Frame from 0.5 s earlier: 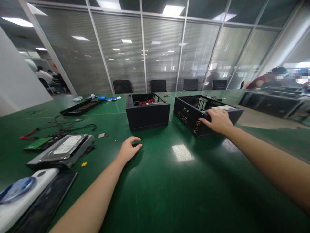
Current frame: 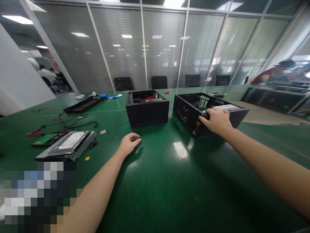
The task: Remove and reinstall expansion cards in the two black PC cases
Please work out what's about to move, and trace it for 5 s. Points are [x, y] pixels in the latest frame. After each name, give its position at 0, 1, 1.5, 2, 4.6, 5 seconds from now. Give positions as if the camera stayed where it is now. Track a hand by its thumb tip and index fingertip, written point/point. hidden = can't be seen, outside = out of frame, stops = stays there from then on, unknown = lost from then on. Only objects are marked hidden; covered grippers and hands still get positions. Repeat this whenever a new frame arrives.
black PC case with teal fan: [206, 115] [219, 160] [216, 169] [214, 177] stops
blue expansion card: hidden hidden [178, 131] hidden [175, 138] [175, 135]
right hand: [200, 117]/[206, 116] [193, 201]/[208, 206] unknown

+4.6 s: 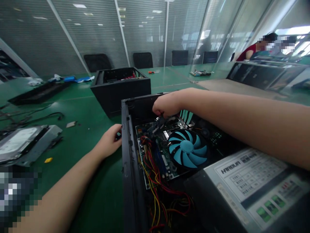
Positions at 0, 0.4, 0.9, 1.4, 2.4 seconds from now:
blue expansion card: [159, 124] [158, 120] [155, 118] [152, 117] [152, 113]
right hand: [167, 115]/[161, 116] [162, 113]/[161, 115] [158, 110]/[159, 115] [157, 109]/[154, 113] [157, 102]/[148, 104]

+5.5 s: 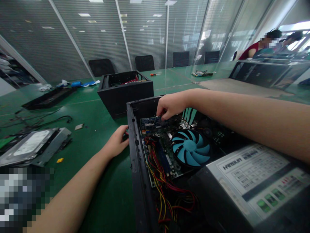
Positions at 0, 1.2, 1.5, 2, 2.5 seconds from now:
blue expansion card: [157, 123] [153, 115] [154, 119] stops
right hand: [164, 120]/[162, 122] [160, 119]/[157, 116] [158, 119]/[151, 111] [163, 120]/[152, 112] [165, 119]/[156, 116]

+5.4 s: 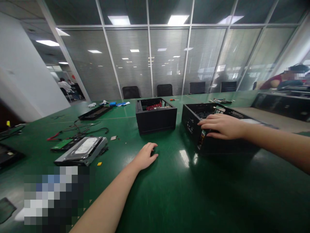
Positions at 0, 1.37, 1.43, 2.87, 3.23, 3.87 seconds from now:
black PC case with black fan and red card: [155, 115] [156, 119] [158, 119] [240, 199] [234, 195] [226, 188]
black PC case with teal fan: [219, 128] [223, 119] stops
left hand: [157, 155]/[158, 147] [138, 139]/[136, 138] [134, 138]/[132, 138] [210, 203]/[210, 190] [210, 210]/[189, 217] [200, 200]/[182, 206]
right hand: [208, 136]/[202, 132] [163, 117]/[167, 111] [164, 118]/[168, 112] outside unknown

